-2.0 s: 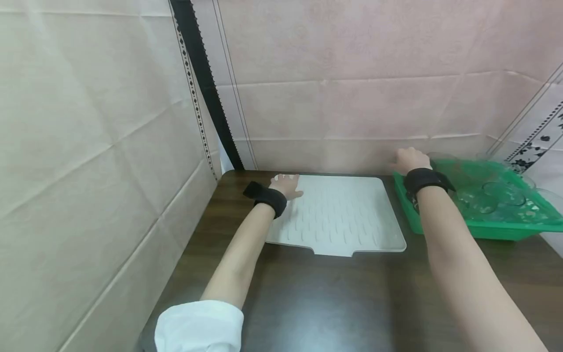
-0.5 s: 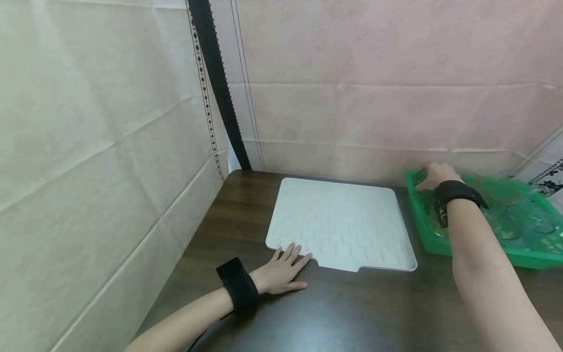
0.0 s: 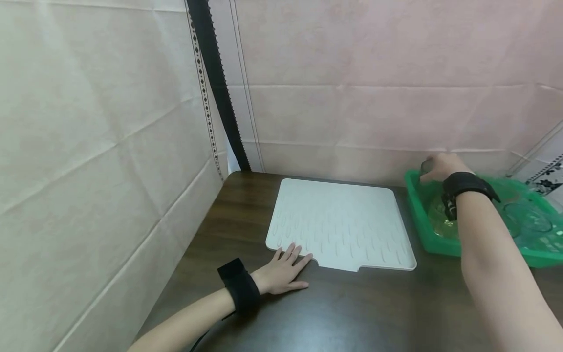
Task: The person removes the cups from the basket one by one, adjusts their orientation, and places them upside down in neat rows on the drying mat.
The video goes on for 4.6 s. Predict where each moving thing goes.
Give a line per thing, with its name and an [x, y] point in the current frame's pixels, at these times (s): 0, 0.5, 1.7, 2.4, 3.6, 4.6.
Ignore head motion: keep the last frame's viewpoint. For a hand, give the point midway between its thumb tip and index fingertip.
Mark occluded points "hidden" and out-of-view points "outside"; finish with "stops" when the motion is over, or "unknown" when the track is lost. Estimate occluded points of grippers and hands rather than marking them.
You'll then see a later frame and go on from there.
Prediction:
smoky gray glass tumbler: [428, 183] [431, 177] [435, 161] [416, 158] [387, 161] [378, 163]
right hand: [421, 171] [428, 162] [433, 140] [419, 138] [402, 143] [395, 147]

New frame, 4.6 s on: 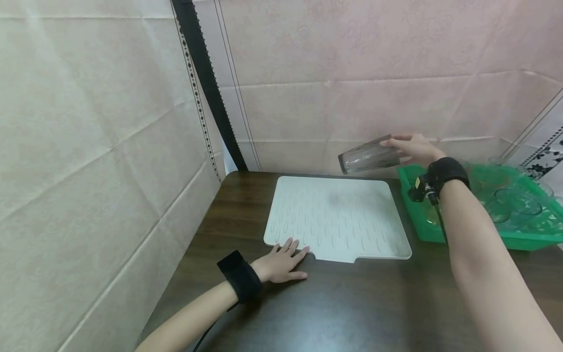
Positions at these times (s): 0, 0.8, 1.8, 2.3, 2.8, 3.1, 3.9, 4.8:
smoky gray glass tumbler: [369, 156] [365, 159] [368, 166] [363, 167] [354, 164] [334, 162] [303, 172] [289, 173]
right hand: [384, 140] [380, 147] [383, 151] [381, 154] [384, 161] [390, 195] [400, 199] [398, 200]

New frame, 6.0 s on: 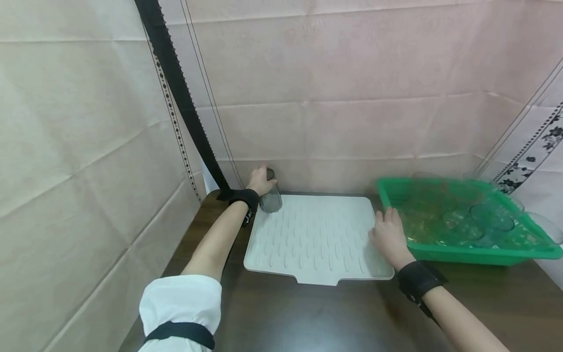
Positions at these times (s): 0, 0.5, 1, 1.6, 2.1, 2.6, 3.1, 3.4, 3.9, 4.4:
left hand: [271, 173] [270, 173] [273, 175] [273, 175] [272, 175] [269, 178] [272, 192] [276, 210] [281, 242] [285, 274]

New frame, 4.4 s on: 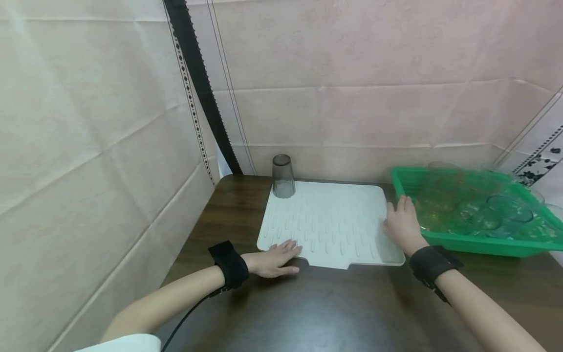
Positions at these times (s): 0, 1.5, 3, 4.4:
pale yellow glass tumbler: [431, 210] [431, 210] [432, 206] [435, 183]
right hand: [388, 211] [419, 194] [418, 187] [422, 158]

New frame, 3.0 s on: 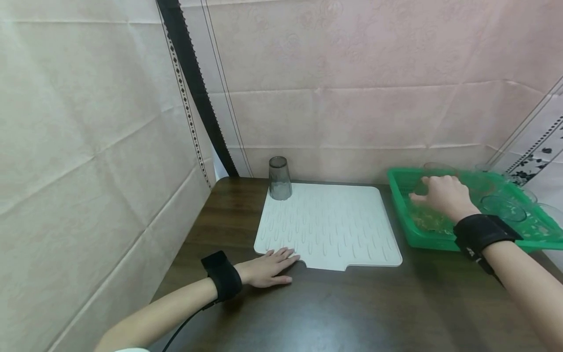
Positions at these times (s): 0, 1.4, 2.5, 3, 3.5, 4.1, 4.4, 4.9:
pale yellow glass tumbler: [428, 206] [430, 184] [406, 180] [397, 184] [385, 186] [376, 187] [373, 188] [368, 188]
right hand: [414, 188] [418, 160] [413, 154] [408, 159] [399, 172] [393, 167] [390, 168] [387, 170]

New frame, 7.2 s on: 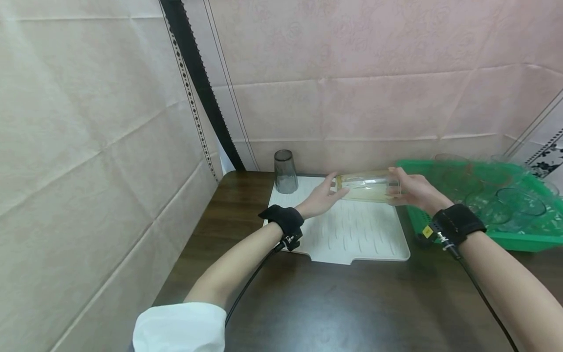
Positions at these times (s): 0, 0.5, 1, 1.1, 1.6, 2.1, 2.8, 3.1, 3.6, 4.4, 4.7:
pale yellow glass tumbler: [367, 186] [362, 188] [348, 184] [342, 184] [322, 177] [312, 169] [318, 169] [317, 171] stops
left hand: [340, 179] [339, 179] [326, 176] [320, 174] [304, 165] [302, 153] [315, 151] [319, 156] [319, 157] stops
right hand: [390, 168] [385, 173] [387, 180] [392, 184] [399, 203] [398, 210] [399, 212] stops

